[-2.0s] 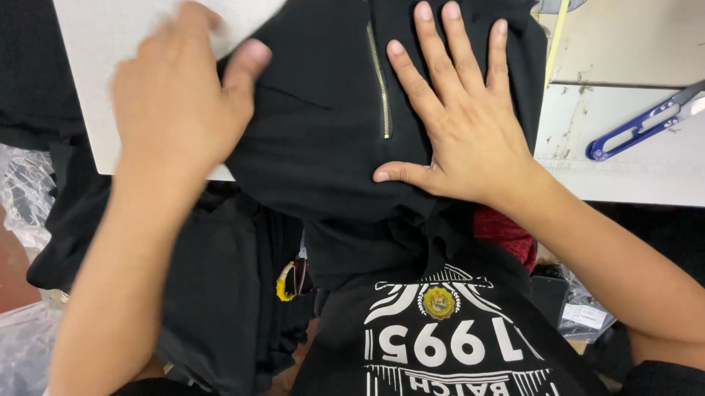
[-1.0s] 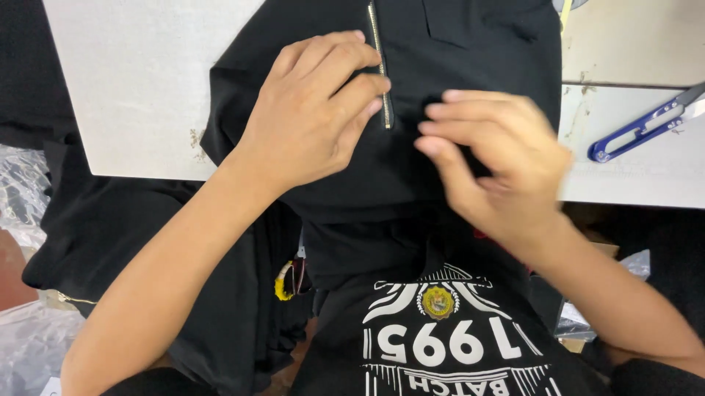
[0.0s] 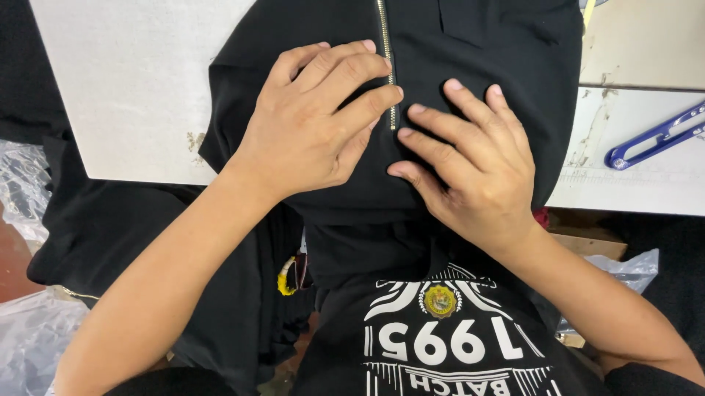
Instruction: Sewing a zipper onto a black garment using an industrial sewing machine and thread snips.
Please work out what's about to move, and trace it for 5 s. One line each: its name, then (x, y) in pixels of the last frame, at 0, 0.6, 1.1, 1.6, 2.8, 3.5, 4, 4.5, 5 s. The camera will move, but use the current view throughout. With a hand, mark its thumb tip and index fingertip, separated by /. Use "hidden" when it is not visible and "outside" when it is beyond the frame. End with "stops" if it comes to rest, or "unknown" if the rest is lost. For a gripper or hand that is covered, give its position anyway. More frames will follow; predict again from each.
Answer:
left hand: (375, 108)/(395, 91) (371, 116)/(382, 115) (371, 126)/(380, 120) (369, 89)/(360, 44) unknown
right hand: (391, 164)/(405, 131) (425, 150)/(440, 144) (398, 130)/(409, 123) (386, 143)/(423, 44) (371, 116)/outside (407, 75)/(377, 1) (381, 102)/outside (371, 119)/outside (369, 122)/outside

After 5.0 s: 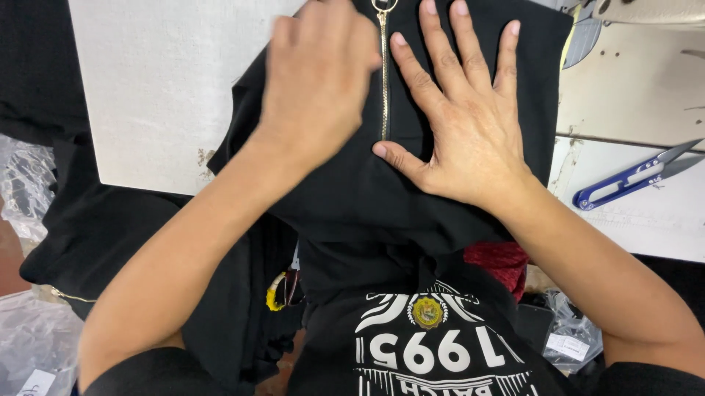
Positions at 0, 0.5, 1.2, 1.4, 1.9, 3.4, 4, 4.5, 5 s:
left hand: (364, 42)/(354, 48) (322, 43)/outside (370, 136)/(382, 149) (377, 148)/(382, 157) (364, 147)/(371, 160) (354, 164)/(361, 161) (357, 173)/(374, 164) (353, 172)/(374, 160) (346, 167)/(367, 150)
right hand: (370, 146)/(394, 35) (372, 148)/(437, 12) (393, 127)/(386, 84) (392, 129)/(387, 84) (384, 159)/(383, 79) (412, 182)/(400, 172) (386, 190)/(391, 171) (385, 189)/(392, 184) (379, 161)/(396, 163)

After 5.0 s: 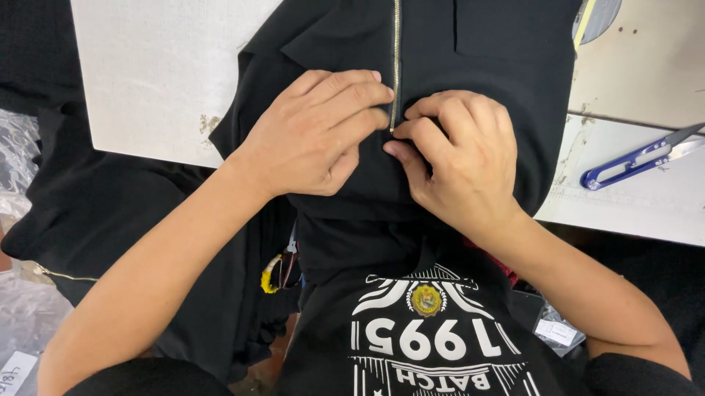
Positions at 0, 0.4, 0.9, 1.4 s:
left hand: (357, 135)/(379, 118) (391, 34)/(395, 29) (384, 51)/(397, 19) (401, 51)/(392, 41)
right hand: (390, 130)/(407, 132) (392, 131)/(410, 143) (383, 141)/(423, 48) (381, 142)/(423, 43)

